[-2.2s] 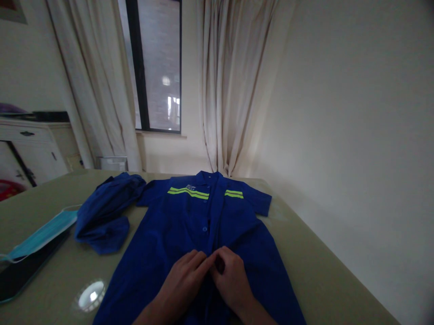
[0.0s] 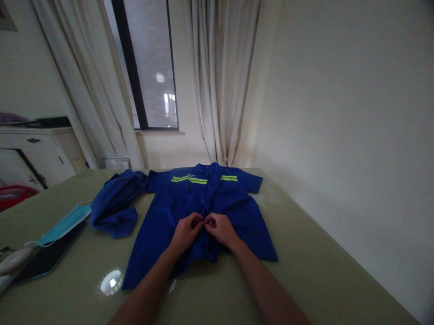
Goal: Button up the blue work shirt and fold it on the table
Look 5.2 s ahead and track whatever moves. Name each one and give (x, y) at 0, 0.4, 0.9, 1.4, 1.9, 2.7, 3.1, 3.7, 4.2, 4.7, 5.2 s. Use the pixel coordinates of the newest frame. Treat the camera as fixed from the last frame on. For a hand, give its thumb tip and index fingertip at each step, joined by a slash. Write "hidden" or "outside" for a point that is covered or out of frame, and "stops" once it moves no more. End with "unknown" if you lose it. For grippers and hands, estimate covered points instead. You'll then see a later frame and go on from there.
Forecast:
blue work shirt with yellow reflective stripes: (205, 205) (205, 204) (205, 204) (205, 204) (204, 205) (204, 208) (205, 210) (208, 219) (208, 212) (207, 208) (207, 208)
left hand: (203, 222)/(204, 221) (201, 223)/(203, 223) (203, 219)/(202, 221) (202, 218)/(201, 219) (203, 223)/(201, 225) (178, 256)/(185, 238) (144, 262)/(148, 263) (169, 243)/(171, 247) (201, 218)/(203, 208) (202, 209)/(204, 208) (203, 210)/(206, 208)
right hand: (206, 226)/(205, 224) (207, 226)/(206, 224) (205, 223)/(205, 222) (205, 223)/(205, 222) (206, 219)/(206, 221) (235, 242)/(235, 234) (266, 246)/(263, 246) (256, 218)/(258, 227) (214, 208)/(213, 209) (212, 208)/(207, 206) (213, 207)/(208, 203)

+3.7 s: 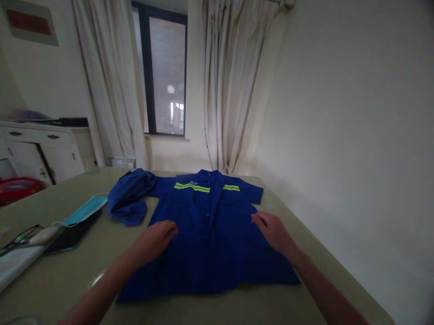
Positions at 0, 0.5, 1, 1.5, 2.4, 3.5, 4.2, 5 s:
blue work shirt with yellow reflective stripes: (210, 216) (208, 212) (208, 208) stops
left hand: (175, 232)/(176, 237) (203, 217)/(204, 208) (203, 209)/(205, 209) (204, 209)/(207, 208) (209, 210)/(206, 210) (203, 209)/(204, 209) stops
right hand: (252, 215)/(253, 224) (215, 209)/(214, 210) (213, 209)/(208, 207) (213, 208)/(209, 204) (213, 205)/(211, 202) (208, 210)/(207, 200) (209, 208)/(207, 201) (209, 207)/(205, 201)

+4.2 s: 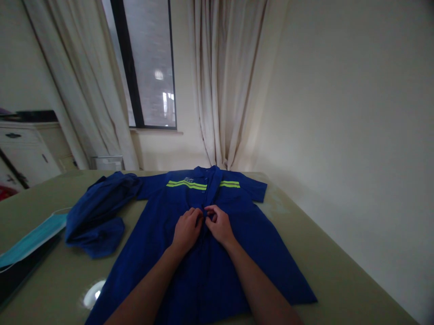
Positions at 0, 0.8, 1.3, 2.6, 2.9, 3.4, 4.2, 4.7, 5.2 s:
blue work shirt with yellow reflective stripes: (204, 218) (203, 217) (204, 217) (204, 219) (205, 219) (199, 224) (204, 239) stops
left hand: (200, 218)/(202, 218) (199, 217)/(201, 218) (200, 217)/(203, 217) (203, 218)/(202, 216) (201, 221)/(204, 220) (195, 222)/(193, 210) (200, 216)/(199, 219) (195, 210)/(196, 212) (199, 215)/(199, 220)
right hand: (207, 218)/(204, 209) (208, 218)/(202, 211) (208, 219)/(203, 210) (207, 216)/(209, 215) (205, 218)/(209, 218) (202, 217)/(202, 213) (210, 214)/(210, 205) stops

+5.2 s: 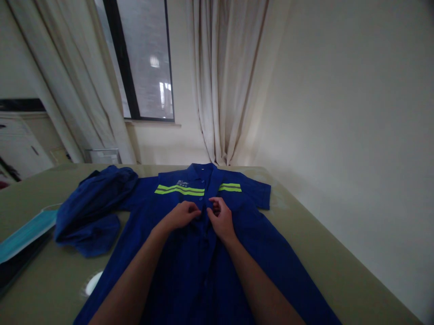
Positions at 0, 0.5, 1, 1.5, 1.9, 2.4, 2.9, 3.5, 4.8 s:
blue work shirt with yellow reflective stripes: (204, 235) (205, 235) (204, 235) (205, 237) (205, 237) (203, 240) (201, 258) (204, 251) (203, 249)
left hand: (198, 211)/(198, 215) (201, 211)/(203, 210) (202, 210)/(208, 205) (204, 211)/(205, 207) (202, 213)/(207, 212) (198, 211)/(200, 202) (196, 225)/(199, 222) (196, 214)/(198, 215) (198, 211)/(203, 209)
right hand: (208, 209)/(208, 200) (207, 211)/(205, 201) (209, 207)/(205, 201) (207, 212)/(206, 205) (208, 210)/(210, 207) (210, 210)/(206, 201) (208, 207)/(209, 207) (205, 210)/(201, 209) (205, 210)/(201, 209)

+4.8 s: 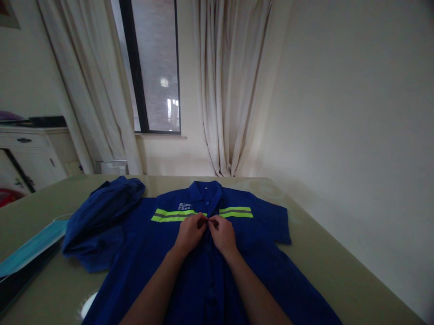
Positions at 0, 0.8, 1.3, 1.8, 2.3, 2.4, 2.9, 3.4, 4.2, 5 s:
blue work shirt with yellow reflective stripes: (209, 266) (209, 270) (209, 270) (208, 270) (208, 276) (208, 285) (205, 291) (207, 294) (208, 299) (208, 302)
left hand: (203, 224)/(208, 222) (205, 225)/(211, 222) (207, 223)/(212, 221) (202, 220)/(207, 219) (202, 232)/(207, 219) (203, 237)/(208, 223) (206, 216)/(207, 214) (206, 215)/(207, 215) (207, 213)/(209, 213) (209, 212)/(212, 213)
right hand: (210, 222)/(207, 222) (211, 223)/(210, 222) (211, 221)/(210, 222) (212, 222)/(207, 218) (209, 217)/(210, 223) (209, 216)/(214, 219) (217, 213)/(217, 209) (217, 210)/(217, 213) (215, 212)/(214, 211) (214, 212)/(210, 213)

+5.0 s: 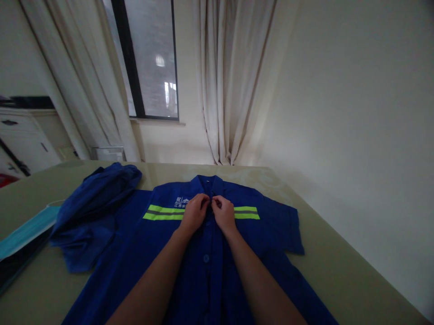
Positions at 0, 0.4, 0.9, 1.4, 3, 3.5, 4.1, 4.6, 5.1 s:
blue work shirt with yellow reflective stripes: (206, 282) (206, 282) (206, 282) (206, 277) (212, 258) (231, 276) (223, 256) (225, 255) (227, 254)
left hand: (207, 200)/(210, 201) (207, 201)/(208, 200) (207, 204)/(211, 201) (199, 202)/(202, 196) (216, 247)/(220, 228) (246, 265)/(252, 246) (150, 210)/(138, 214) (184, 201)/(182, 193) (184, 215)/(182, 204)
right hand: (213, 200)/(209, 200) (211, 202)/(209, 203) (213, 202)/(211, 204) (214, 195)/(209, 192) (204, 311)/(193, 280) (219, 266)/(213, 237) (226, 227)/(226, 210) (225, 225)/(226, 211) (229, 222)/(230, 212)

